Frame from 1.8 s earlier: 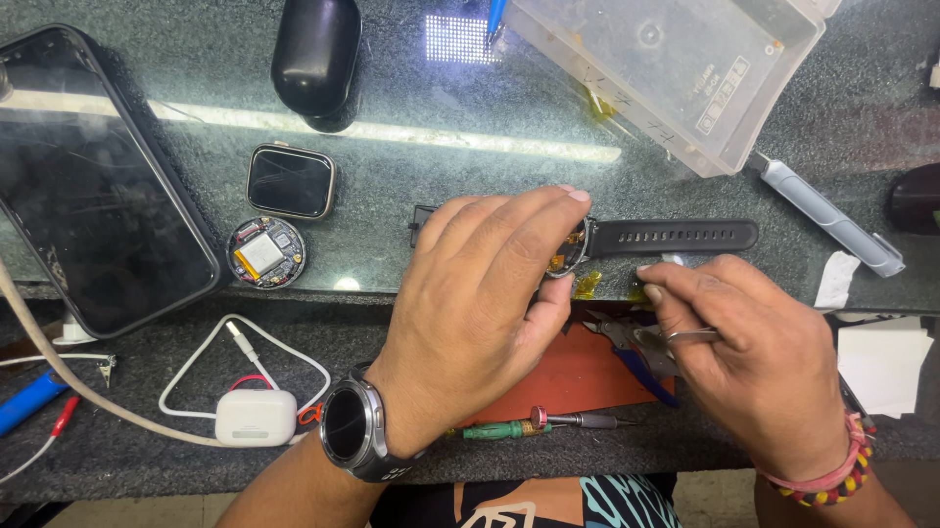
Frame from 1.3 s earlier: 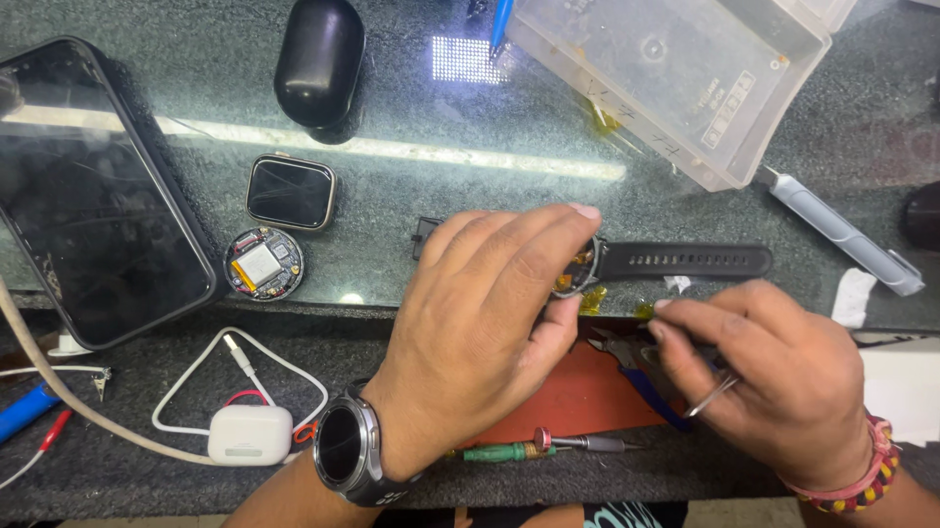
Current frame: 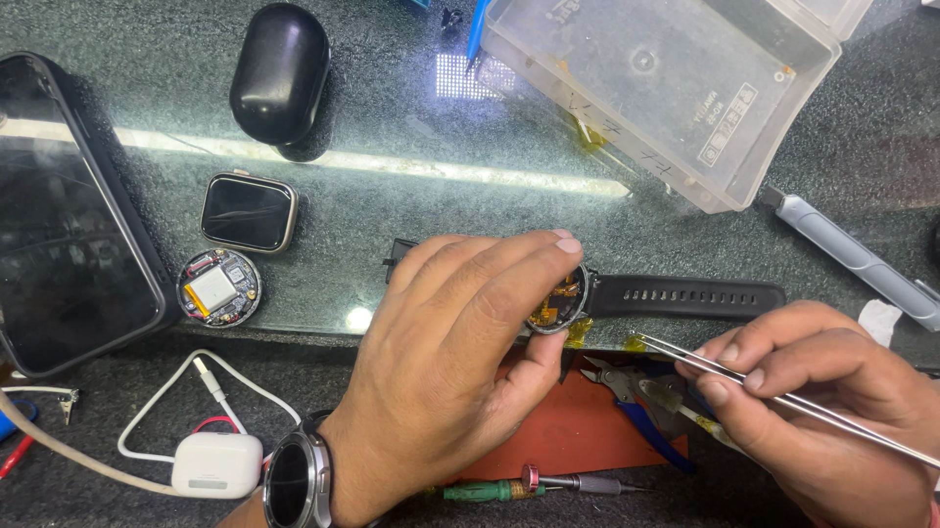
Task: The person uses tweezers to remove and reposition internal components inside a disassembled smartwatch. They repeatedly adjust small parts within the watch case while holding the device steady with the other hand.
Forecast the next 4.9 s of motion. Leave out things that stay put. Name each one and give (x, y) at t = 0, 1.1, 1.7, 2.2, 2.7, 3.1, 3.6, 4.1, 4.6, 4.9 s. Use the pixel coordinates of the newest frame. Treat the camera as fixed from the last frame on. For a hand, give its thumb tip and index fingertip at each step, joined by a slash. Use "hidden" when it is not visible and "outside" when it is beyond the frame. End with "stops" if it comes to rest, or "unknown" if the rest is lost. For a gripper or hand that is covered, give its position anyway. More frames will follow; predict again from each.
opened round smartwatch with black strap: (560, 301) (579, 309) (574, 306) (569, 302) (570, 304) (565, 299) (580, 304) (565, 319) (576, 314) (574, 312)
metal tweezers: (793, 402) (689, 415) (701, 407) (703, 402) (703, 403) (707, 397) (714, 384) (661, 389) (667, 391) (669, 394)
left hand: (553, 339)/(567, 247) (559, 333)/(587, 259) (578, 349)/(612, 303) (578, 342)/(621, 292) (580, 341)/(616, 298) (580, 333)/(609, 286) (562, 333)/(581, 244) (576, 335)/(595, 268) (576, 346)/(600, 298) (577, 349)/(598, 298)
right hand: (715, 385)/(752, 379) (625, 352)/(625, 326) (631, 332)/(654, 324) (630, 335)/(652, 325) (630, 337)/(652, 327) (636, 336)/(658, 323) (644, 323)/(661, 307) (589, 343)/(598, 317) (586, 358)/(598, 329) (590, 364)/(597, 334)

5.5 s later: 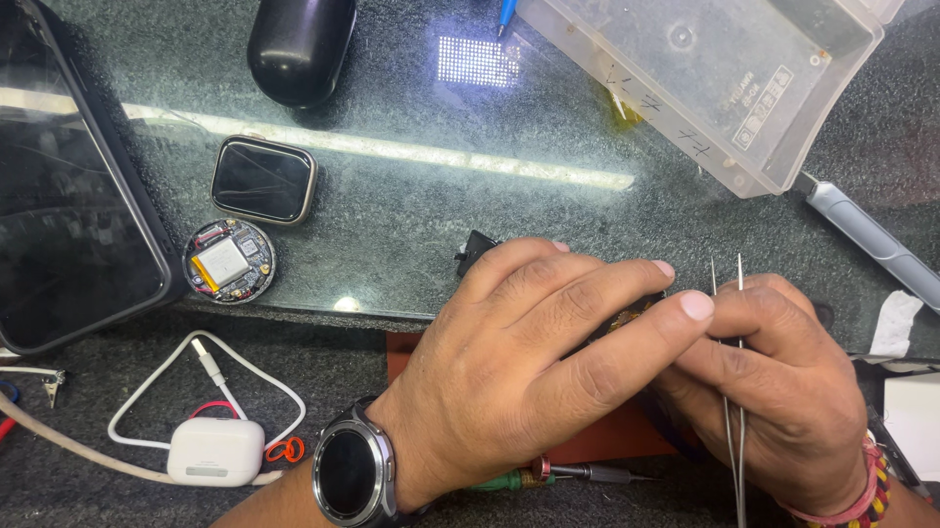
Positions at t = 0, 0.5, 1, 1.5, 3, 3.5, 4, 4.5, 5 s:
metal tweezers: (733, 405) (740, 402) (827, 384) (810, 358) (809, 323) (809, 312) (806, 311) (812, 313) (828, 327)
left hand: (639, 354)/(686, 301) (642, 358)/(679, 301) (627, 348)/(682, 307) (625, 353)/(671, 304) (634, 351)/(681, 309) (629, 354)/(679, 313) (637, 352)/(679, 313) (642, 352)/(695, 313) (593, 326)/(703, 340)
right hand: (637, 368)/(654, 336) (643, 366)/(669, 330) (822, 400)/(806, 378) (783, 369)/(810, 307) (790, 341)/(809, 306) (780, 322)/(809, 295) (762, 329)/(807, 283) (777, 321)/(813, 304) (805, 350)/(845, 312)

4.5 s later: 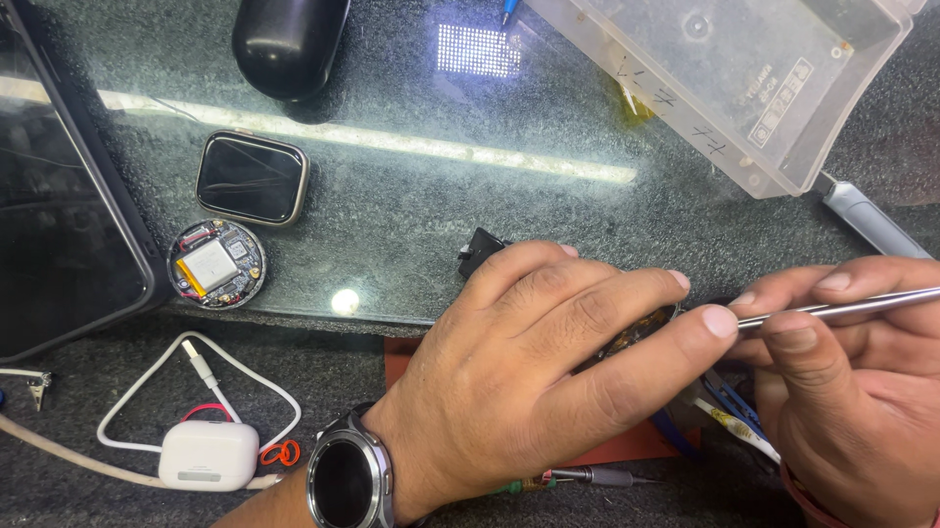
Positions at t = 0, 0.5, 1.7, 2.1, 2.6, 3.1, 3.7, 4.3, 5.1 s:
opened round smartwatch with black strap: (642, 329) (640, 329) (641, 330) (640, 332) (639, 329) (636, 328) (623, 337) (615, 335) (607, 341)
metal tweezers: (830, 312) (846, 326) (845, 326) (841, 331) (837, 346) (835, 349) (847, 340) (852, 412) (840, 376)
left hand: (658, 358)/(718, 318) (604, 331)/(726, 347) (584, 320)/(714, 353) (590, 322)/(713, 350) (588, 325)/(708, 357) (629, 337)/(729, 336) (588, 321)/(706, 343) (600, 337)/(707, 330) (602, 337)/(700, 337)
right hand: (792, 321)/(830, 302) (823, 350)/(863, 311) (800, 324)/(821, 318) (806, 326)/(826, 301) (798, 349)/(822, 317) (784, 353)/(818, 318) (879, 335)/(831, 347) (778, 413)/(816, 397) (737, 390)/(788, 357)

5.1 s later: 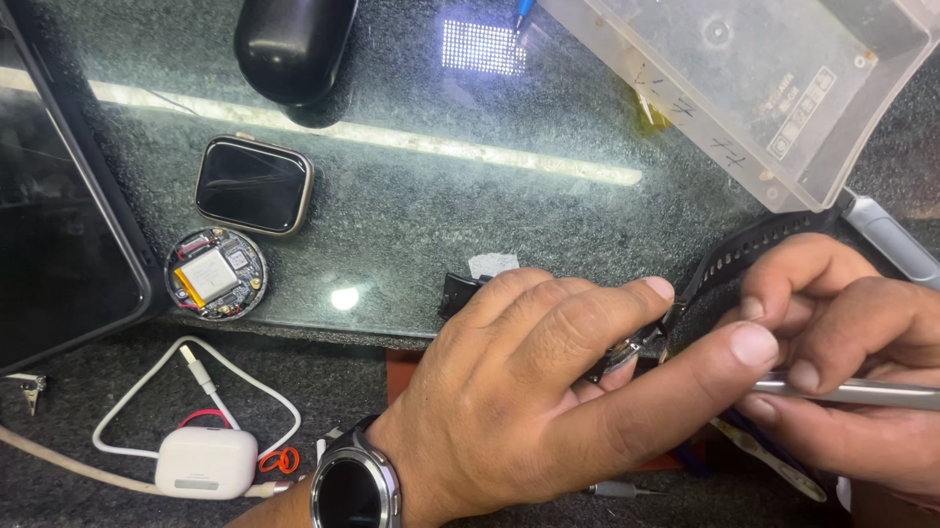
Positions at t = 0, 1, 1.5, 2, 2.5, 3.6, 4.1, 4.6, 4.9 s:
opened round smartwatch with black strap: (626, 352) (653, 355) (665, 356) (681, 360) (711, 378) (701, 360) (687, 378) (693, 373) (708, 367)
metal tweezers: (859, 392) (839, 426) (827, 416) (806, 419) (854, 401) (891, 475) (850, 473) (815, 490) (821, 475)
left hand: (618, 347)/(729, 354) (685, 403)/(780, 369) (603, 340)/(769, 382) (635, 372)/(795, 410) (686, 423)/(699, 284) (679, 385)/(689, 352) (683, 492)/(726, 445) (687, 450)/(680, 425) (700, 457)/(698, 422)
right hand: (750, 401)/(806, 370) (737, 453)/(769, 418) (702, 391)/(773, 339) (695, 403)/(738, 351) (694, 412)/(783, 309) (755, 394)/(799, 370) (720, 406)/(682, 371) (696, 437)/(708, 359) (713, 408)/(713, 334)

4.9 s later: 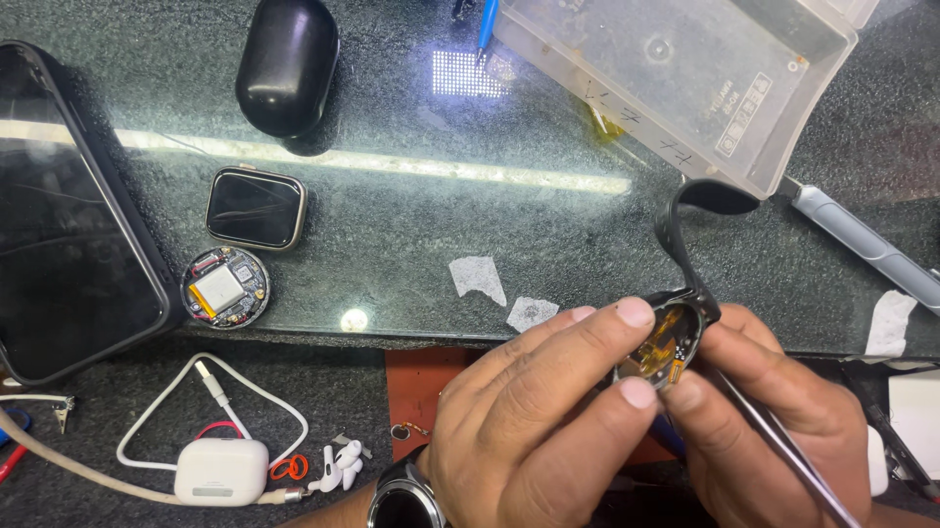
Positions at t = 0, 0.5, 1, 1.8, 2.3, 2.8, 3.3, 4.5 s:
opened round smartwatch with black strap: (662, 346) (708, 359) (695, 395) (668, 401) (657, 413) (650, 416) (644, 410) (644, 407)
metal tweezers: (781, 443) (889, 436) (881, 417) (867, 427) (834, 377) (778, 443) (758, 441) (735, 444)
left hand: (643, 413)/(630, 378) (699, 440)/(635, 393) (714, 478)/(704, 339) (694, 499)/(681, 346) (689, 499)/(680, 374) (648, 467)/(656, 347) (644, 470)/(652, 348) (652, 468)/(654, 349)
right hand: (684, 391)/(678, 323) (766, 375)/(737, 328) (744, 368)/(695, 345) (746, 365)/(701, 363) (864, 354)/(809, 367) (726, 444)/(783, 434) (749, 440)/(770, 420) (724, 469)/(750, 441)

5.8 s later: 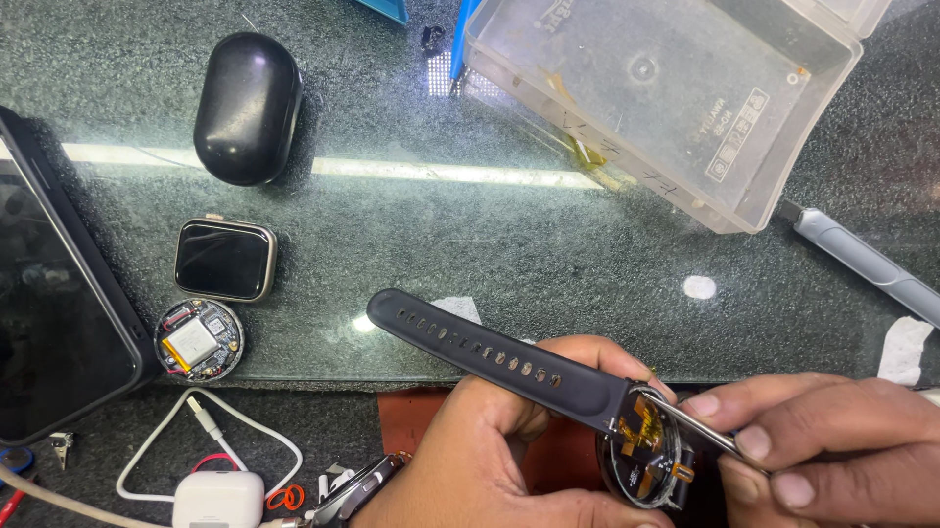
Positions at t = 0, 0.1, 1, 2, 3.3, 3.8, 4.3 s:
metal tweezers: (764, 469) (767, 467) (766, 475) (756, 475) (766, 456) (760, 451) (770, 455)
left hand: (650, 522)/(649, 382) (652, 523)/(649, 380) (647, 523)/(642, 376) (644, 512)/(634, 372) (648, 506)/(637, 380) (645, 500)/(633, 372) (643, 492)/(627, 361)
right hand: (766, 480)/(777, 449) (740, 475)/(769, 451) (724, 462)/(783, 446) (732, 462)/(767, 453) (708, 425)/(776, 425) (709, 431)/(770, 426) (714, 445)/(771, 438)

